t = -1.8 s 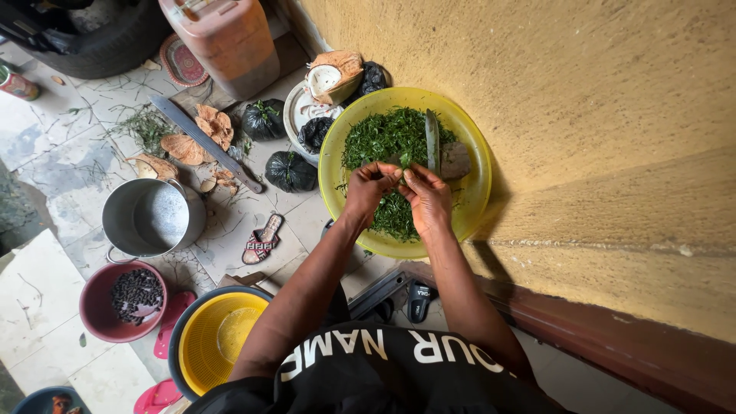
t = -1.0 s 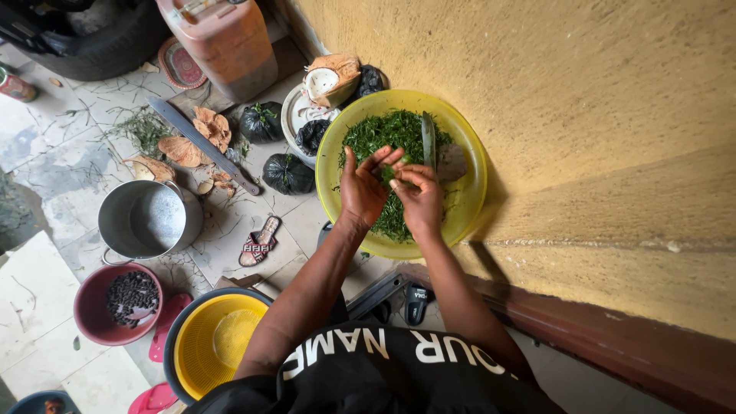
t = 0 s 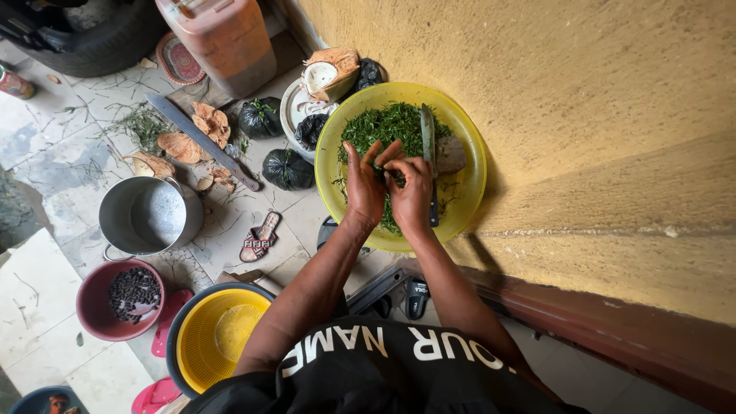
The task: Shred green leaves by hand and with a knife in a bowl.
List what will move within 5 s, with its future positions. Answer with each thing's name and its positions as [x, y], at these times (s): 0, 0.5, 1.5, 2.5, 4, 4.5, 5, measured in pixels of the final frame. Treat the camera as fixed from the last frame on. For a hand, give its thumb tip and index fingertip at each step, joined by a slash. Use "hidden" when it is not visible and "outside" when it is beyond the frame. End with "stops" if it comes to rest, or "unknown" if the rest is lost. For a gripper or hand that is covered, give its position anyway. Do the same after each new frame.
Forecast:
small bunch of green leaves: [385, 174] [394, 173] [396, 181] [367, 187] [360, 185] [358, 186] [377, 173]
left hand: [342, 146]/[380, 140] [386, 164]/[391, 168] [391, 174]/[393, 173] [357, 181]/[358, 189] [354, 184]/[355, 190] [351, 183]/[352, 192] [371, 167]/[373, 166]
right hand: [388, 175]/[390, 168] [402, 178]/[403, 164] [399, 180]/[400, 170] [392, 195]/[387, 179] [376, 166]/[372, 149] [372, 152]/[376, 145] [381, 168]/[382, 162]

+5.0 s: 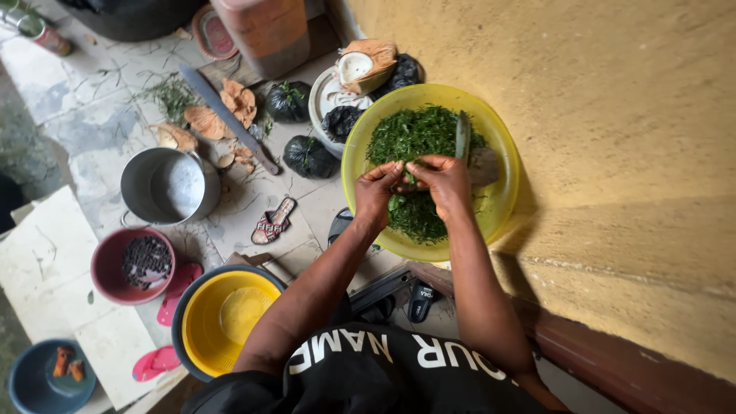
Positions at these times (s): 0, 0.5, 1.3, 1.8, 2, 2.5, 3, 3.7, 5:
small bunch of green leaves: [404, 173] [410, 169] [399, 147] [385, 167] [383, 172] [379, 178] [379, 177] [397, 180] [381, 179]
left hand: [399, 166]/[401, 165] [416, 173]/[408, 166] [393, 144]/[394, 150] [379, 169]/[378, 174] [375, 173]/[374, 179] [377, 178]/[375, 183] [377, 176]/[375, 183] [394, 179]/[398, 181] [377, 174]/[375, 177]
right hand: [409, 168]/[410, 162] [414, 175]/[415, 166] [423, 150]/[425, 144] [407, 143]/[392, 145] [407, 147]/[409, 147] [400, 165]/[397, 150] [399, 168]/[400, 162] [401, 181]/[408, 174] [416, 196]/[418, 193]

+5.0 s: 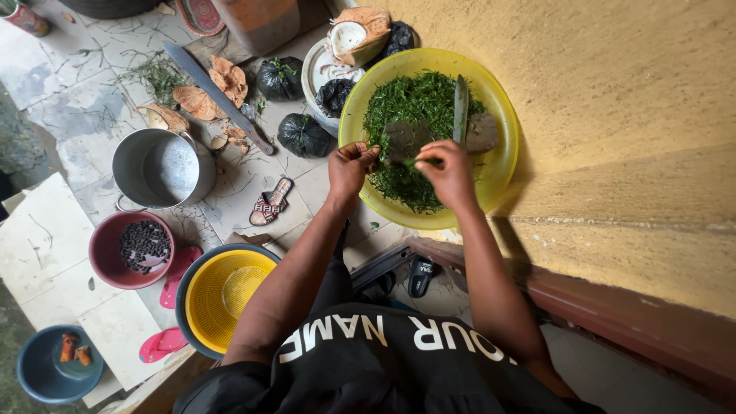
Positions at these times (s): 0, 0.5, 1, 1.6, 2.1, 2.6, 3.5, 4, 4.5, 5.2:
small bunch of green leaves: [381, 152] [412, 152] [411, 152] [404, 139] [386, 136] [368, 130] [408, 145] [397, 131] [377, 127] [376, 129]
black-handled kitchen knife: [459, 131] [459, 131] [459, 131] [459, 131] [459, 131] [459, 131] [459, 131] [459, 131] [459, 131] [453, 101]
left hand: [376, 147]/[374, 150] [406, 154]/[408, 156] [407, 157]/[410, 156] [401, 141]/[405, 142] [382, 134]/[384, 141] [367, 131]/[370, 130] [408, 151]/[408, 149] [393, 132]/[393, 137] [371, 124]/[370, 128] [372, 127]/[370, 132]
right hand: [417, 169]/[418, 165] [422, 165]/[421, 155] [420, 157]/[425, 147] [415, 153]/[412, 139] [405, 179]/[406, 174] [380, 170]/[375, 170] [414, 149]/[419, 149] [433, 100]/[429, 95] [434, 76]/[438, 77] [447, 109]/[446, 98]

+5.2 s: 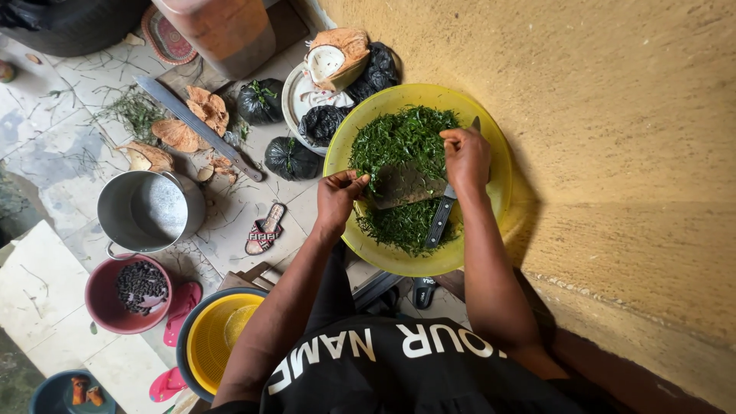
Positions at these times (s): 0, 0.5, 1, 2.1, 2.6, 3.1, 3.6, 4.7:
small bunch of green leaves: [371, 177] [371, 178] [369, 176] [368, 174] [401, 168] [415, 172] [432, 173] [424, 169]
black-handled kitchen knife: [452, 186] [475, 184] stops
left hand: [367, 176]/[366, 181] [365, 178]/[363, 183] [364, 176]/[363, 179] [362, 174]/[363, 178] [396, 169]/[399, 171] [411, 175]/[416, 179] [427, 176]/[431, 174] [419, 163]/[421, 170]
right hand: [444, 146]/[442, 135] [418, 120]/[423, 120] [414, 155]/[410, 138] [438, 136]/[441, 129] [404, 176]/[413, 160] [421, 178]/[438, 163] [438, 184]/[449, 182] [454, 169]/[461, 159]

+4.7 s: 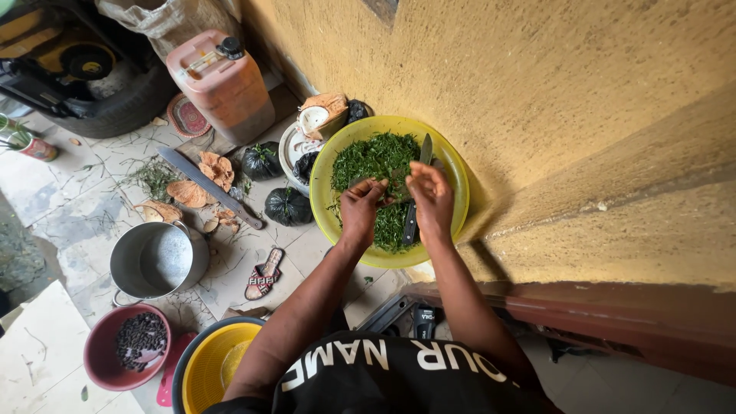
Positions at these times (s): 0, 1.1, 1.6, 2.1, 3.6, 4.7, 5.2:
small bunch of green leaves: [388, 185] [384, 196] [384, 182] [385, 185] [378, 201] [363, 195] [360, 195]
left hand: [384, 181]/[385, 186] [378, 192]/[381, 197] [381, 184]/[388, 180] [383, 182]/[388, 183] [376, 206]/[383, 205] [362, 196]/[363, 199] [358, 196]/[359, 200]
right hand: [409, 180]/[413, 171] [399, 191]/[400, 185] [391, 187]/[393, 182] [395, 189]/[392, 182] [382, 208]/[386, 204] [394, 239]/[394, 237] [406, 215]/[409, 212]

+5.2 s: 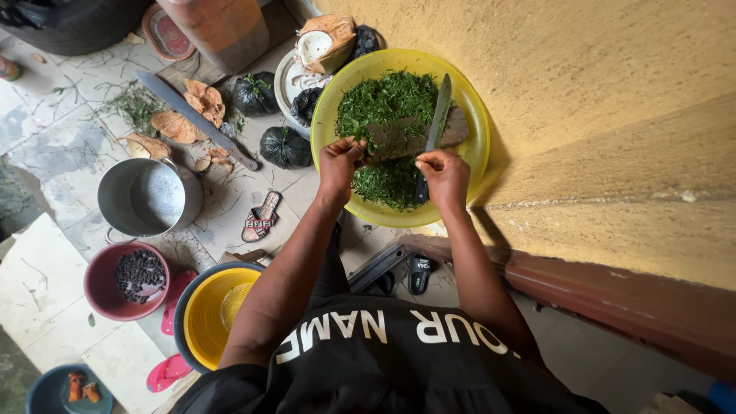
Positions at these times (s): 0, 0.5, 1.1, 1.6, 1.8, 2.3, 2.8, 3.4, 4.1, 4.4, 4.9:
small bunch of green leaves: [366, 139] [363, 139] [370, 111] [371, 100] [353, 91] [369, 131] [374, 135] [374, 135] [374, 131] [378, 129] [381, 128]
left hand: [363, 141]/[364, 145] [360, 140]/[361, 144] [373, 115]/[379, 114] [375, 108]/[380, 106] [356, 98]/[362, 93] [359, 119]/[367, 121] [368, 120]/[374, 124] [366, 123]/[371, 126] [360, 116]/[367, 119] [365, 118]/[373, 117] [372, 118]/[379, 119]
right hand: [416, 164]/[420, 161] [414, 180]/[410, 181] [404, 187]/[405, 185] [400, 192]/[400, 188] [391, 213]/[389, 208] [384, 159]/[388, 151] [386, 156]/[381, 138] [383, 159]/[382, 137] [377, 162]/[364, 136] [379, 158]/[371, 134] [391, 153]/[378, 136]

